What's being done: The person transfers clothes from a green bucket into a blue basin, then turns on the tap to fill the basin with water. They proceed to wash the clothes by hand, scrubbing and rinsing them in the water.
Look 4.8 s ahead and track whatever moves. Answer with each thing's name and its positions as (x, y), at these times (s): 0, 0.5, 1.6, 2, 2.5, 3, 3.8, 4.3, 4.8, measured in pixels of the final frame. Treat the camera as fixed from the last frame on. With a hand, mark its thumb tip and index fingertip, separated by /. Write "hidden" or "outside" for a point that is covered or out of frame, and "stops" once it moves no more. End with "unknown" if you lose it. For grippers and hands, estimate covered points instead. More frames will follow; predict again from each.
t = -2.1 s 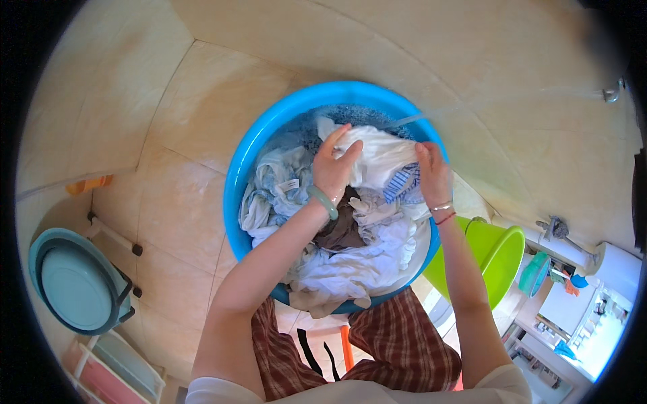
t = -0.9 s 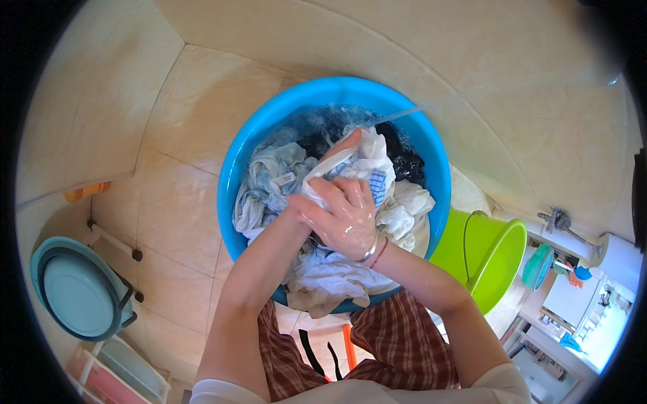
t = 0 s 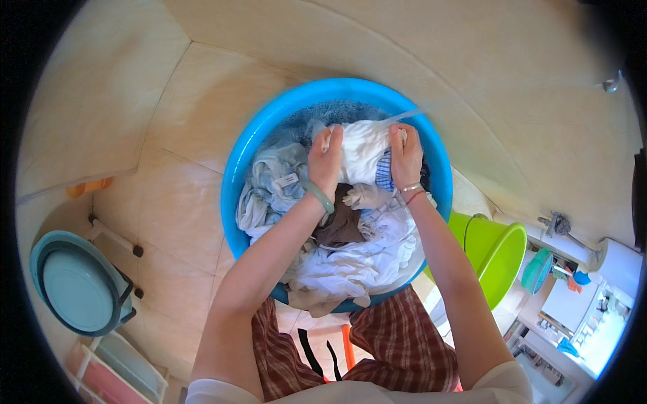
white garment with blue checked trim: (364, 154) (344, 144) (354, 170) (381, 169) (390, 176) (396, 177) (378, 195) (377, 208) (364, 194)
left hand: (336, 131)/(333, 130) (333, 137)/(334, 142) (348, 140)/(358, 151) (361, 145)/(350, 138) (357, 154)/(352, 150) (347, 161)/(340, 142) (337, 230)/(342, 226) (314, 202)/(306, 188) (297, 224)/(298, 213)
right hand: (391, 130)/(395, 127) (356, 161)/(355, 153) (345, 181)/(351, 177) (426, 151)/(409, 153) (435, 193)/(428, 173) (479, 198)/(473, 188) (458, 240)/(456, 233) (467, 240)/(464, 234) (469, 232)/(464, 228)

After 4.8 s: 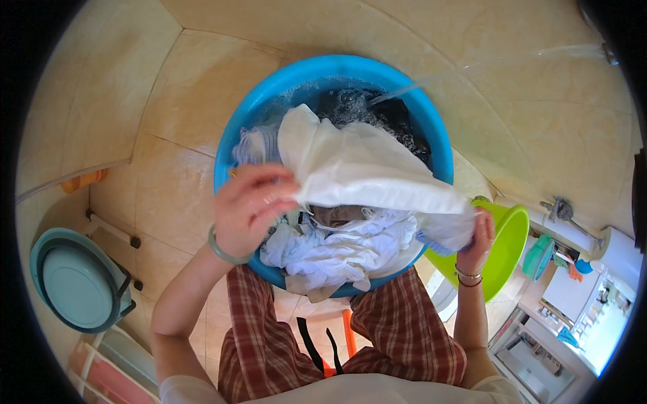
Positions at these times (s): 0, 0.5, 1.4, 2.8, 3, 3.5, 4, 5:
white garment with blue checked trim: (364, 172) (351, 183) (374, 183) (354, 165) (343, 155) (353, 149) (398, 137) (377, 134)
left hand: (294, 202)/(295, 191) (284, 199)/(278, 182) (318, 157)/(314, 158) (339, 129)/(344, 120) (335, 129)/(332, 120) (335, 129)/(338, 115) (369, 119)/(375, 101) (369, 135)/(382, 115)
right hand: (473, 215)/(468, 210) (439, 213)/(441, 206) (456, 195)/(453, 184) (356, 138)/(361, 129) (344, 141)/(343, 127) (376, 162)/(377, 155) (429, 142)/(429, 129) (369, 158)/(377, 124)

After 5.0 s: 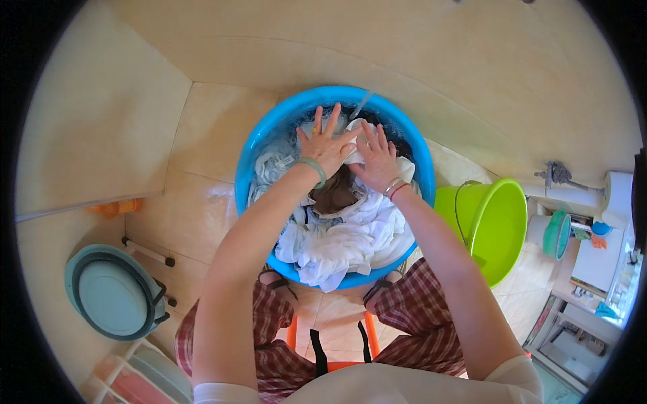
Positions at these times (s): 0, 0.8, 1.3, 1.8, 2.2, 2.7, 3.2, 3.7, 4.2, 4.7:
white garment with blue checked trim: (356, 143) (336, 148) (342, 144) (453, 114) (385, 194) (360, 228) (373, 187) (360, 202) (372, 198) (377, 221)
left hand: (348, 145)/(356, 127) (333, 151)/(328, 143) (337, 149)/(336, 145) (483, 33)/(456, 19) (381, 180)/(378, 165) (329, 170)/(361, 172) (336, 197)/(354, 191) (351, 204)/(370, 210) (365, 190)/(388, 190) (365, 227)/(398, 208)
right hand: (355, 164)/(355, 136) (343, 171)/(340, 162) (355, 154)/(351, 146) (532, 86)/(490, 53) (381, 208)/(390, 177) (392, 285)/(397, 273) (408, 131)/(410, 115) (391, 182)/(393, 172) (417, 203)/(403, 192) (387, 187)/(367, 183)

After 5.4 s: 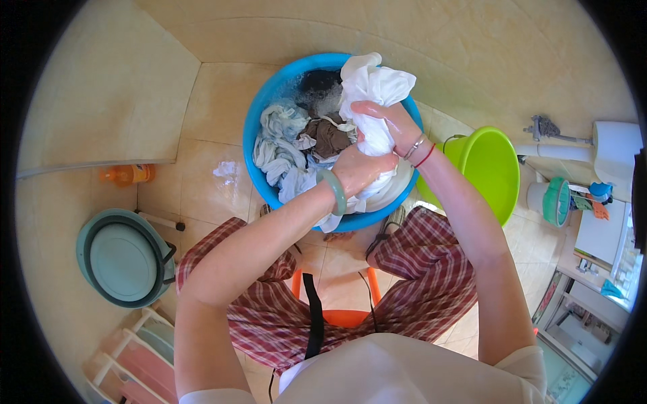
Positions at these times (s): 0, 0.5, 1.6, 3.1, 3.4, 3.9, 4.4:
white garment with blue checked trim: (372, 106) (361, 132) (369, 171) (352, 148) (348, 143) (485, 154) (478, 185)
left hand: (396, 159)/(387, 150) (378, 169)/(361, 156) (374, 130)/(398, 138) (330, 93)/(343, 95) (306, 112)/(310, 109) (475, 111)/(491, 125) (487, 156)/(474, 153)
right hand: (359, 105)/(354, 102) (353, 136)/(359, 119) (389, 103)/(381, 83) (373, 119)/(345, 118) (380, 160)/(374, 129) (500, 169)/(507, 144) (490, 188)/(495, 178)

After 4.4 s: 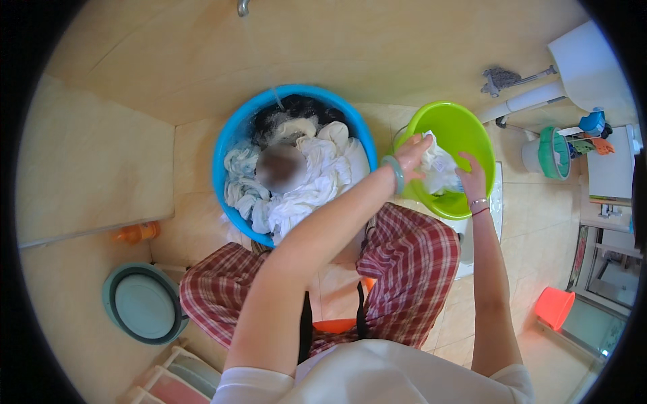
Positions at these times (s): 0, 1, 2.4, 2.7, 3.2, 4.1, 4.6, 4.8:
brown and white garment: (280, 166) (255, 129) (278, 147) (251, 136) (255, 145) (227, 146) stops
left hand: (428, 134)/(422, 135) (229, 102)/(230, 103) (277, 139)/(278, 139) (261, 131)/(270, 125) (275, 138)/(283, 136) (280, 85)/(287, 78) outside outside
right hand: (456, 165)/(459, 152) (290, 153)/(285, 125) (288, 147)/(295, 142) (273, 167)/(265, 158) (267, 149)/(269, 147) (306, 70)/(298, 68) outside outside

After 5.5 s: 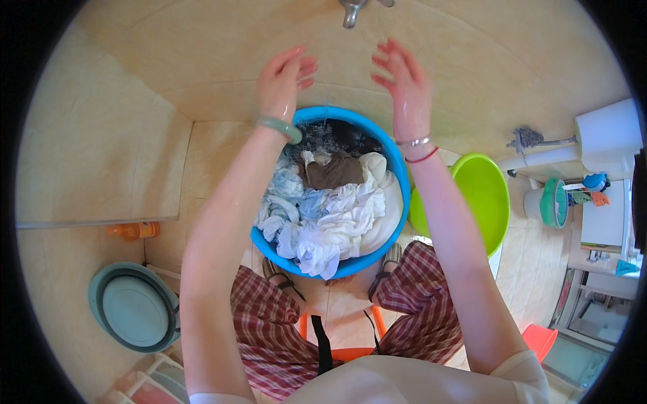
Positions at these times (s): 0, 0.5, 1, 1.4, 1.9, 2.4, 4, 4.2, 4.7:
brown and white garment: (332, 170) (327, 164) (306, 149) (324, 169) (300, 157) (304, 160) (301, 159) (305, 167) (309, 150)
left hand: (300, 63)/(305, 52) (310, 175)/(305, 157) (297, 159)/(292, 142) (305, 164)/(302, 155) (297, 135)/(307, 128) (297, 142)/(307, 142) (294, 142)/(304, 144) (297, 147)/(305, 148) (312, 169)/(303, 148)
right hand: (388, 60)/(384, 46) (344, 174)/(349, 150) (318, 161)/(321, 141) (323, 176)/(322, 169) (298, 193)/(288, 179) (294, 167)/(298, 165) (284, 181)/(287, 174) (307, 158)/(312, 158) (322, 166)/(322, 153)

